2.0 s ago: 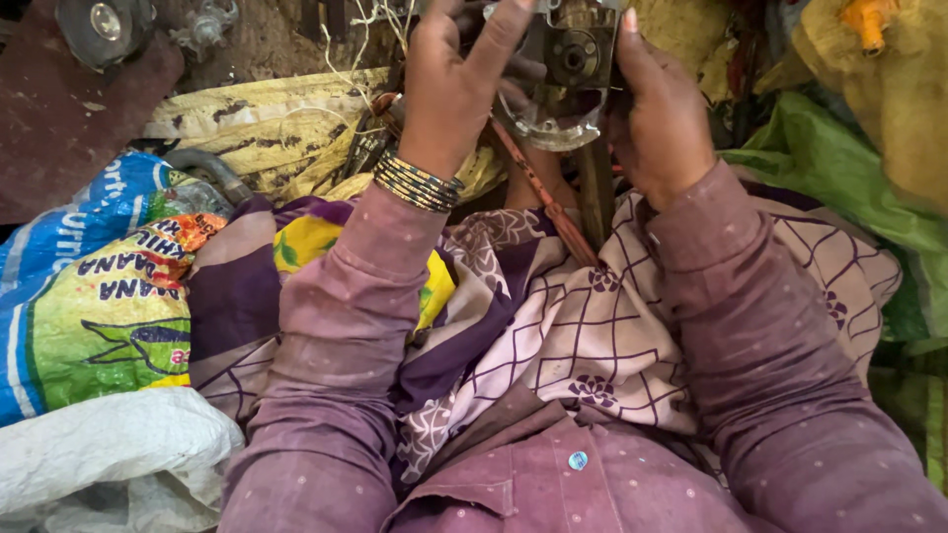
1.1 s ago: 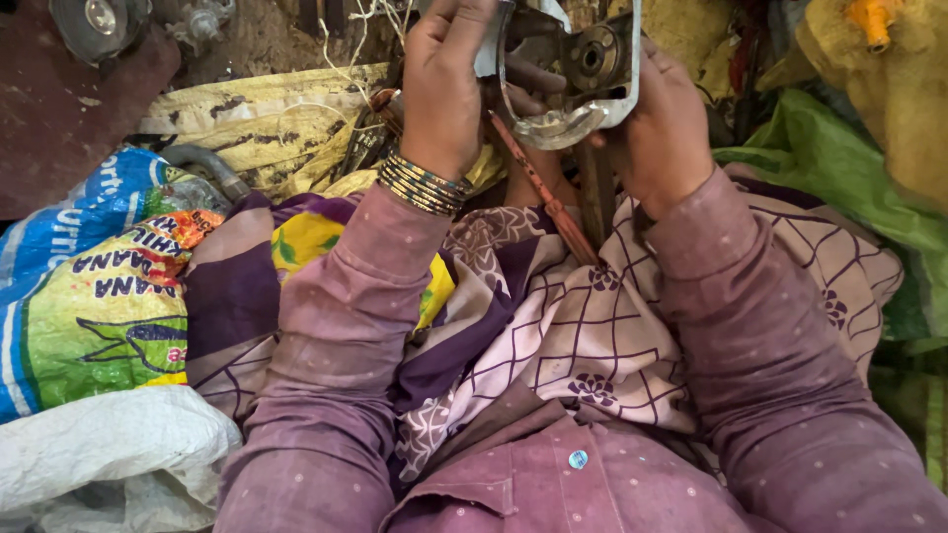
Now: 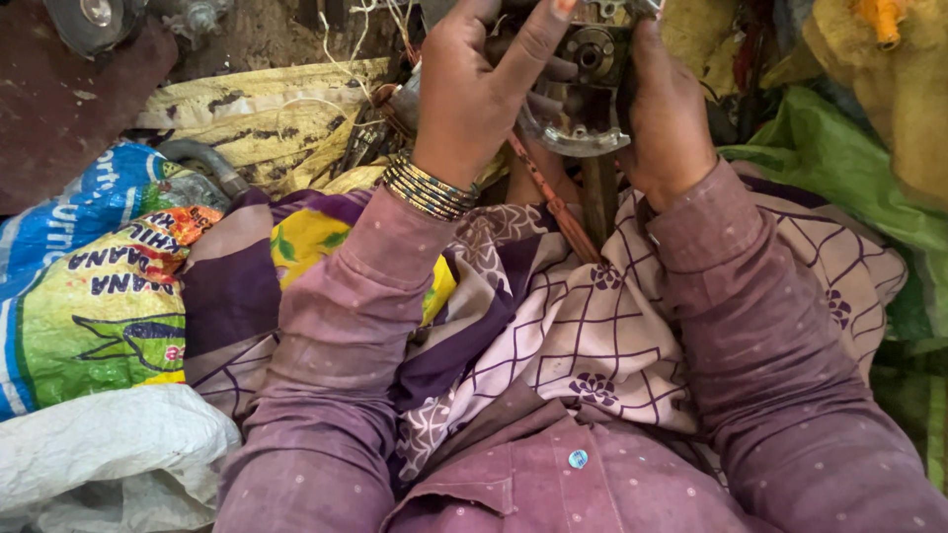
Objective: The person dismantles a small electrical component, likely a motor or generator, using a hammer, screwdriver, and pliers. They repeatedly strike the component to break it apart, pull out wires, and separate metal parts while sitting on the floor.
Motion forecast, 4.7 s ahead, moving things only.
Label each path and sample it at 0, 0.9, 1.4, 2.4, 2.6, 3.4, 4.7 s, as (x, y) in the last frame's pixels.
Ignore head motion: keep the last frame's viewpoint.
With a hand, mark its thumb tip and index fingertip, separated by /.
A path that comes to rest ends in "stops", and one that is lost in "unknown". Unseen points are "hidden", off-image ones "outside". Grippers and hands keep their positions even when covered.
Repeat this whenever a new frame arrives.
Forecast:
silver cast metal motor housing: (575, 81) (575, 84) (574, 81) (568, 92) (569, 98) (512, 50) (520, 69)
dark metal plate with round bearing: (591, 55) (596, 51) (595, 47) (591, 52) (589, 56) hidden (595, 74)
left hand: (554, 18)/outside (539, 9)/(543, 17) (539, 11)/(552, 6) (535, 21)/(517, 33) (529, 28)/(520, 52) (492, 40)/(477, 12) (514, 61)/outside
right hand: (654, 19)/(589, 25) (664, 13)/(590, 22) (661, 11)/(593, 14) (647, 19)/(587, 22) (650, 19)/(584, 30) (597, 71)/(591, 32) (628, 33)/(589, 62)

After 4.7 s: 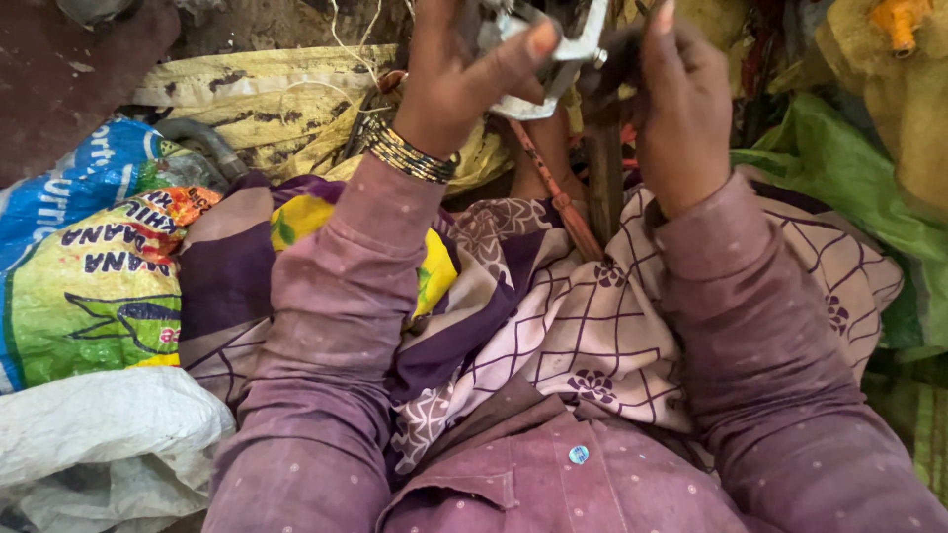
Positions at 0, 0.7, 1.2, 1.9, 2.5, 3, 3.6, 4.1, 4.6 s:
silver cast metal motor housing: (541, 52) (422, 20) (430, 8) (410, 9) (372, 11) (413, 25) (418, 34) (424, 43) (459, 41)
dark metal plate with round bearing: (615, 62) (749, 46) hidden hidden hidden hidden hidden hidden hidden
red-handled pliers: hidden hidden hidden (727, 9) (539, 133) (536, 127) (534, 133) (519, 147) (586, 91)
left hand: (537, 43)/outside outside outside outside outside (135, 38)/outside (149, 40)/(154, 26) (172, 37)/(162, 16) unknown
right hand: (652, 21)/(608, 50) (728, 41)/(748, 47) (602, 116)/(628, 104) (708, 28)/(720, 35) (581, 177)/(541, 152) (574, 169)/(539, 151) (571, 156)/(552, 130) (523, 193)/(522, 202) (566, 130)/(552, 133)

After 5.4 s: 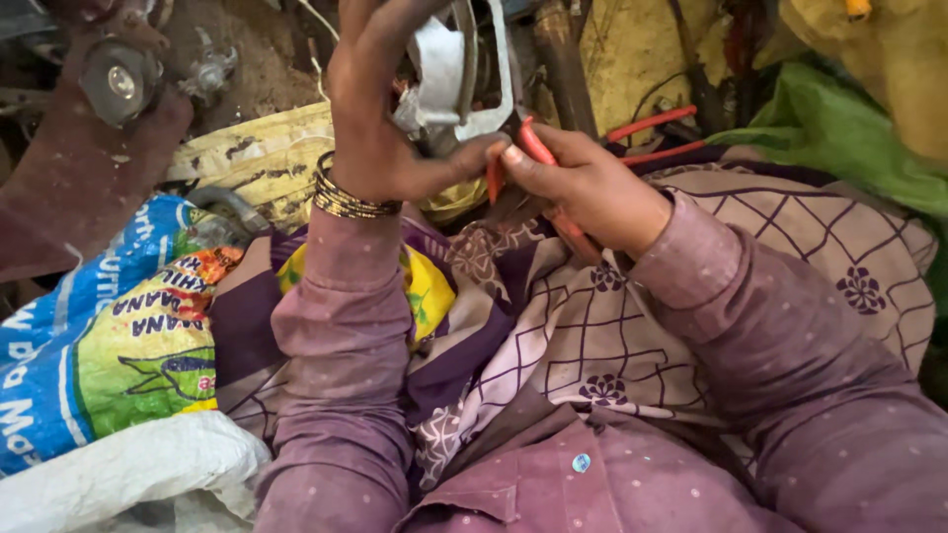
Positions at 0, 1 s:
red-handled pliers: (515, 126) (531, 94)
left hand: (500, 132)/outside (425, 77)/(386, 5)
right hand: (510, 157)/(496, 164) (523, 125)/(558, 75)

